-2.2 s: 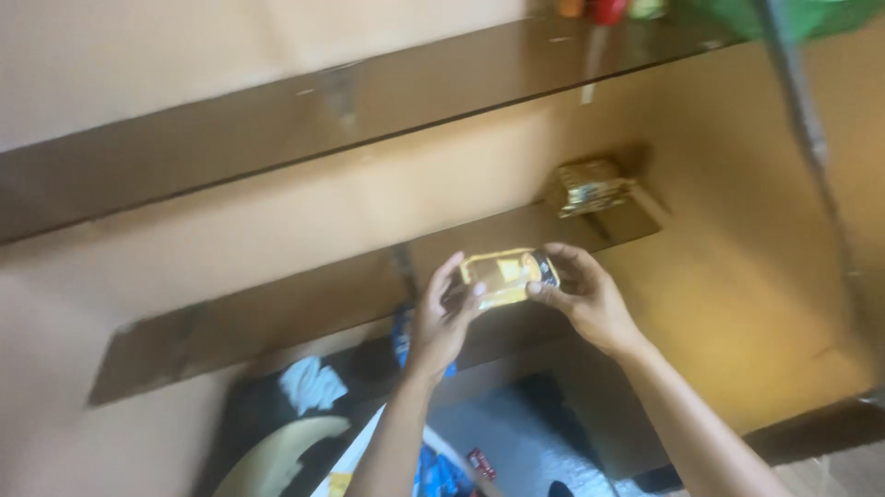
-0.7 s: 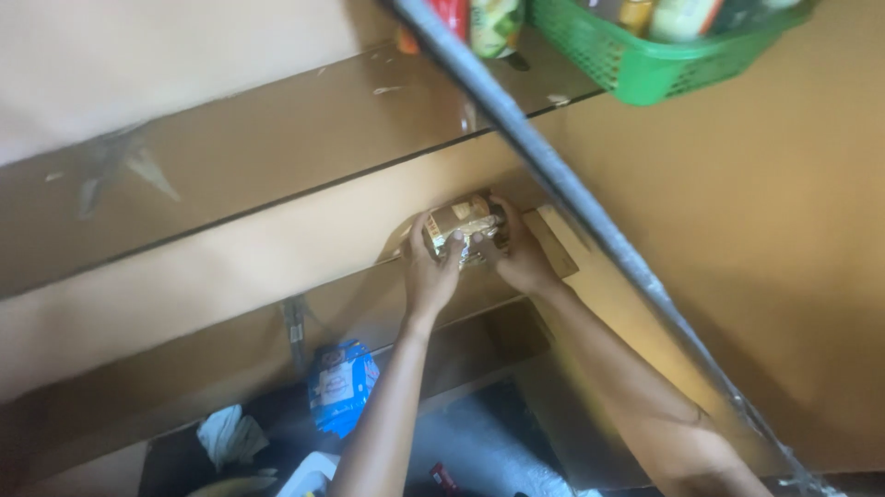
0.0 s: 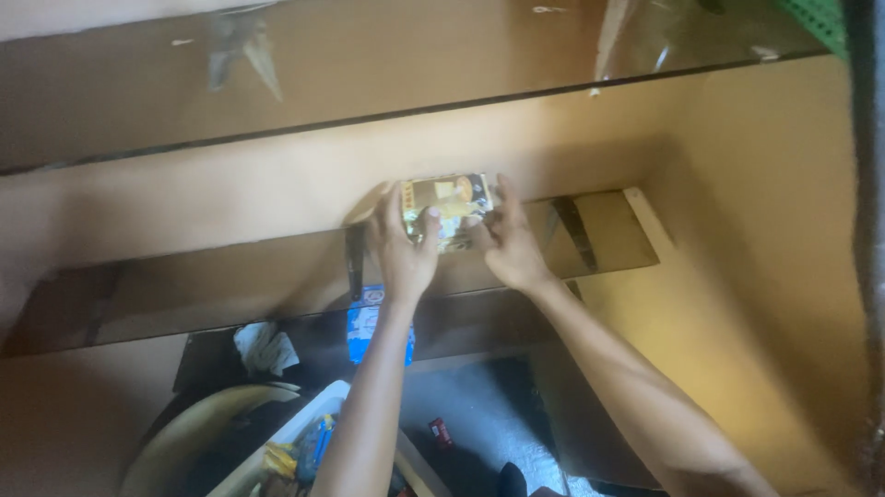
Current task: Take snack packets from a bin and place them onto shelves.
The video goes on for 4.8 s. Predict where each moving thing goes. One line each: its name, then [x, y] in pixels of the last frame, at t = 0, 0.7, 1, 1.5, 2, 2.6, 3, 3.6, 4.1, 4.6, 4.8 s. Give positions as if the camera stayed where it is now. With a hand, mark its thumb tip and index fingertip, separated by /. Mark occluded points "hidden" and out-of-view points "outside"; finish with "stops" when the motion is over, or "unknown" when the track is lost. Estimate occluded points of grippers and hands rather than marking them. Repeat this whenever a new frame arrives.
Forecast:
brown and gold coffee sachet: [447, 196] [432, 197] [423, 204] stops
stack of gold sachets: [449, 232] [439, 230] [460, 209] stops
yellow coffee twin sachet: hidden hidden hidden hidden hidden outside outside outside outside outside [108, 479]
left hand: [437, 212]/[397, 185] [426, 216]/[393, 192] [402, 253]/[373, 228] outside outside outside outside outside outside outside outside
right hand: [465, 228]/[486, 177] [462, 227]/[489, 186] [456, 252]/[471, 210] outside outside outside outside outside [97, 460]/[59, 423] outside [184, 452]/[170, 374]

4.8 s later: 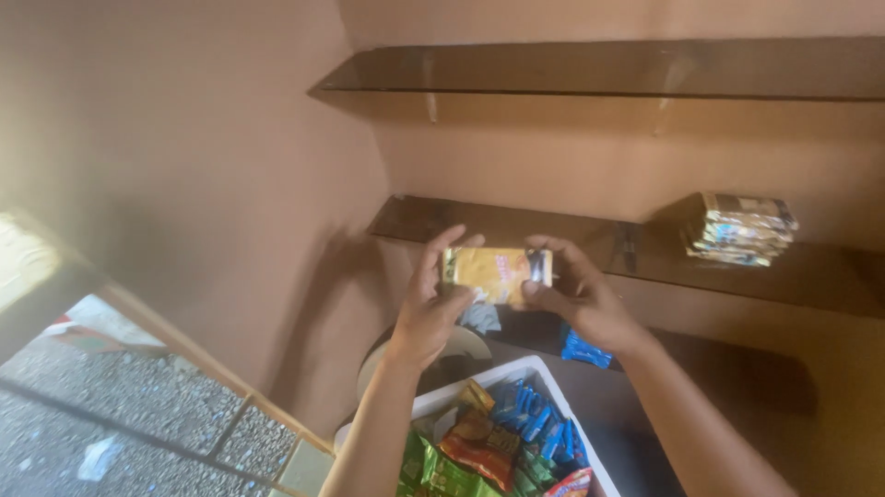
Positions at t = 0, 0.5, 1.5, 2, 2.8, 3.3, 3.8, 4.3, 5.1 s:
yellow coffee twin sachet: [496, 275] [548, 265] [804, 162] [801, 167] [761, 168] stops
yellow coffee twin sachet: hidden hidden hidden hidden hidden hidden outside [427, 492] [468, 283]
left hand: [472, 292]/[457, 229] [517, 275]/[500, 244] [748, 185]/[725, 143] [757, 185]/[719, 165] [577, 372]/[567, 356] outside outside [390, 481]/[388, 485] [388, 248]/[414, 234]
right hand: [533, 286]/[536, 239] [574, 286]/[586, 253] [823, 177]/[862, 152] [809, 193]/[829, 163] [594, 344]/[584, 333] outside outside [445, 473]/[436, 458] [491, 249]/[477, 224]

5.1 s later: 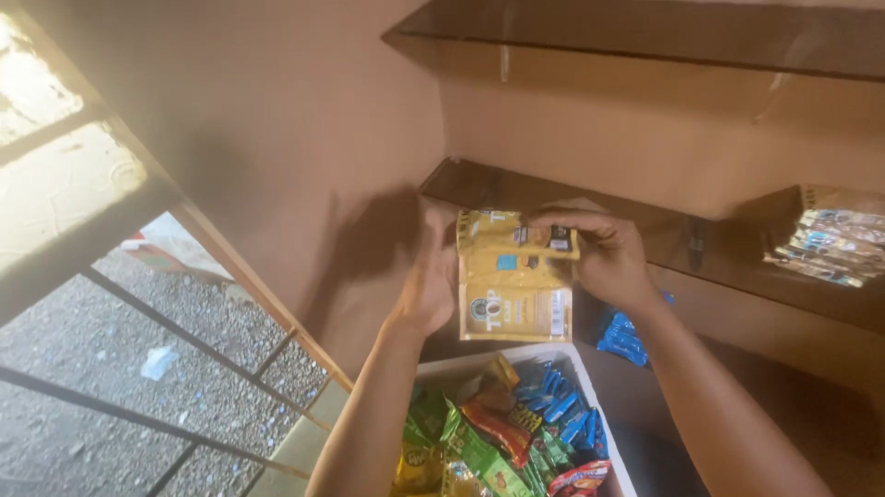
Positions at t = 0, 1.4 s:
yellow coffee twin sachet: [516, 276] [544, 234]
left hand: [443, 231]/[468, 222] [500, 235]/[499, 200]
right hand: [544, 246]/[534, 220] [583, 237]/[571, 232]

